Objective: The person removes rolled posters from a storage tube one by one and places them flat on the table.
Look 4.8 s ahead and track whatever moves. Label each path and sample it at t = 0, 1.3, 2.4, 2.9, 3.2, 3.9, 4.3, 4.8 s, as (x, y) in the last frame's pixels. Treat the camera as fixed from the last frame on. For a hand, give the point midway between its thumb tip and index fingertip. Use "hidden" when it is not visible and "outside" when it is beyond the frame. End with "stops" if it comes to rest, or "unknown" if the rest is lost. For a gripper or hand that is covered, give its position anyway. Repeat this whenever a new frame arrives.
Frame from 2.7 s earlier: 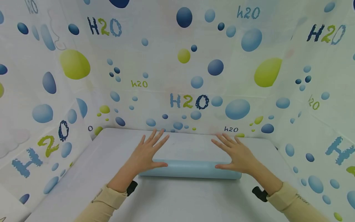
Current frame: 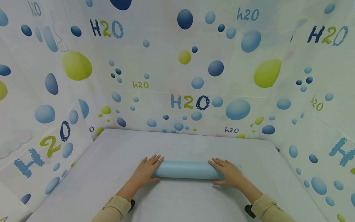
light blue storage tube: (191, 170) (206, 176) (215, 180) stops
left hand: (158, 169) (171, 175) (180, 179) stops
right hand: (207, 172) (224, 178) (232, 182) (223, 181) (215, 181) (198, 181) stops

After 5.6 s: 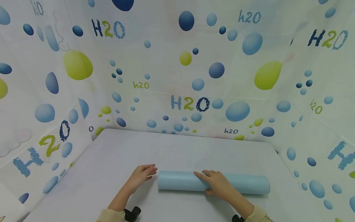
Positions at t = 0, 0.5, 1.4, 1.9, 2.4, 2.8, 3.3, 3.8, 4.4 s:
photo poster with white back: hidden hidden hidden (158, 179) (155, 179) (153, 179) (150, 179) (149, 179) (154, 179)
left hand: (151, 166) (154, 176) (156, 180) (154, 180) (149, 180) (145, 179) (138, 178) (137, 178) (151, 177)

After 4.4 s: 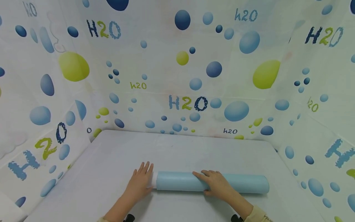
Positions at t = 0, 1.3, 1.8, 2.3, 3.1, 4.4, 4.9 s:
light blue storage tube: (212, 182) (212, 183) (220, 184) (231, 184) (247, 184) hidden hidden
left hand: (149, 177) (149, 179) (148, 181) (144, 178) (138, 179) stops
right hand: (194, 183) (194, 184) (200, 184) (211, 184) (228, 179) unknown

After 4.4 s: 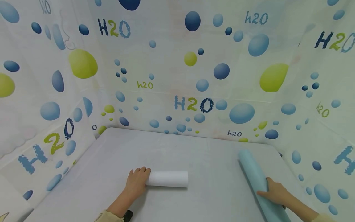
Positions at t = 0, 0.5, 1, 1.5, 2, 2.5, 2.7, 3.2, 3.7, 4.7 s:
photo poster with white back: (161, 179) (161, 178) (165, 178) (174, 176) (185, 175) (187, 176) (188, 176) (189, 180) (190, 186) (189, 186)
left hand: (143, 179) (143, 179) (147, 177) (156, 175) (165, 174) (167, 175) (168, 176) (177, 187) (185, 190) (189, 180)

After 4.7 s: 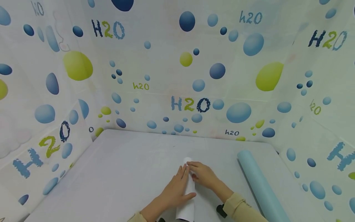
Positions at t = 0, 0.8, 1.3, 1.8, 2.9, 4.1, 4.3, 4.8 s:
photo poster with white back: (187, 186) (185, 187) (181, 186) (180, 186) (175, 190) (175, 190) (176, 190) (186, 192)
left hand: (187, 180) (183, 179) (178, 179) (181, 183) (162, 194) (158, 196) unknown
right hand: (185, 171) (184, 174) (184, 179) (180, 178) (170, 186) (172, 192) (176, 192) (198, 192)

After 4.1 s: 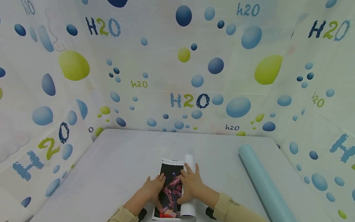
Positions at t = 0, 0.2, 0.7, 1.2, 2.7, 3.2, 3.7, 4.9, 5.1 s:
photo poster with white back: (176, 187) (178, 188) (187, 189) (195, 189) (196, 190) (195, 189) (193, 181) (186, 174) (186, 175)
right hand: (174, 189) (178, 189) (199, 188) (220, 190) (225, 192) (223, 193) (220, 199) (193, 210) (194, 201)

